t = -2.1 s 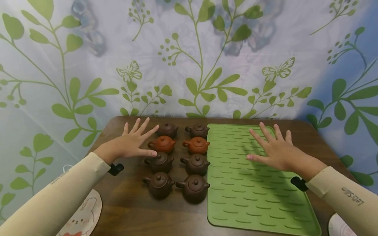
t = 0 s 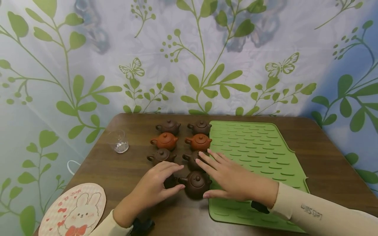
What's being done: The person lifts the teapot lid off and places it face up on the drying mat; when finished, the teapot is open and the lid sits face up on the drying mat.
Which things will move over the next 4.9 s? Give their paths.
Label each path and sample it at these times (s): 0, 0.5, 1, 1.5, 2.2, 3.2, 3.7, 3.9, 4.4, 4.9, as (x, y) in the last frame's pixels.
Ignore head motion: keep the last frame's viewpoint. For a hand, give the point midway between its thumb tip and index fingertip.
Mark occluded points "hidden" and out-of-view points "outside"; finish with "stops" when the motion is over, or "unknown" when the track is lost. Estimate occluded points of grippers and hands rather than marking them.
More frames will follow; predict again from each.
dark brown teapot lid: (198, 180) (198, 180) (198, 180) (198, 180) (195, 179) (194, 180) (194, 180) (194, 180) (193, 179) (194, 165)
right hand: (202, 178) (196, 181) (194, 181) (196, 179) (197, 179) (198, 180) (198, 180) (197, 180) (196, 178) (196, 166)

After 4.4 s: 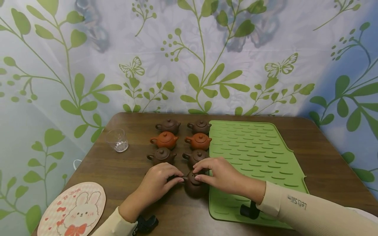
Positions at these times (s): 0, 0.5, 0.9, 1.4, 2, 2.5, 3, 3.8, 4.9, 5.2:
dark brown teapot lid: (196, 177) (196, 163) (198, 152) (202, 140) (209, 137) (219, 139) (228, 137) (245, 135) (243, 141) (242, 142)
right hand: (197, 176) (198, 164) (199, 149) (204, 135) (213, 131) (219, 137) (230, 134) (246, 131) (246, 139) (244, 140)

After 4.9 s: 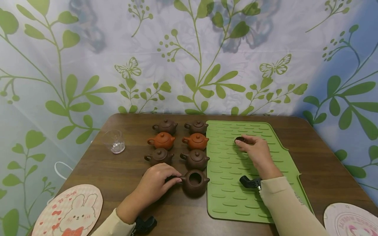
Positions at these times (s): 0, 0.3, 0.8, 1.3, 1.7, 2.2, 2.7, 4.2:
right hand: (242, 138) (241, 140) (241, 141) (244, 139) (246, 138) (246, 135) (232, 136) (199, 151)

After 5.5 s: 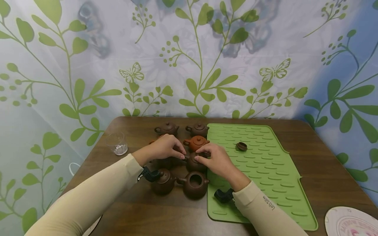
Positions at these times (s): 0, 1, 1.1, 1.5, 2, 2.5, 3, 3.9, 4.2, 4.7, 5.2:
dark brown teapot lid: (196, 158) (196, 157) (196, 157) (196, 155) (200, 150) (205, 147) (209, 147) (222, 146) (232, 146) (249, 141) (258, 145)
right hand: (197, 157) (198, 156) (198, 156) (199, 152) (203, 147) (207, 143) (210, 142) (222, 146) (231, 145) (250, 140) (260, 144)

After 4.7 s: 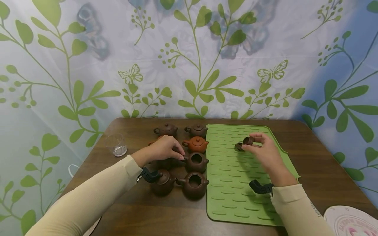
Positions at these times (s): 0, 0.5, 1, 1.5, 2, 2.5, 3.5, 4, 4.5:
dark brown teapot lid: (248, 142) (257, 145) (260, 150) (261, 152) (263, 152) (263, 152) stops
right hand: (248, 140) (258, 144) (263, 149) (266, 151) (266, 150) (267, 151) (257, 140) (231, 135) (212, 134)

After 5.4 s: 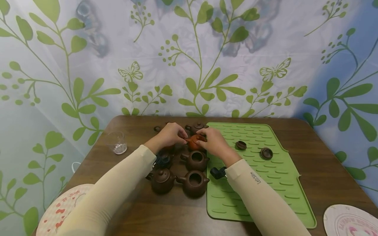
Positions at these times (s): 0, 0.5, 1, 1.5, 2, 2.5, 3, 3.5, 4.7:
orange-red teapot lid: (196, 139) (195, 139) (195, 140) (196, 139) (196, 138) (198, 137) (200, 136) (206, 136) (215, 136)
right hand: (199, 138) (198, 138) (198, 139) (199, 139) (199, 137) (202, 135) (203, 134) (210, 133) (218, 131)

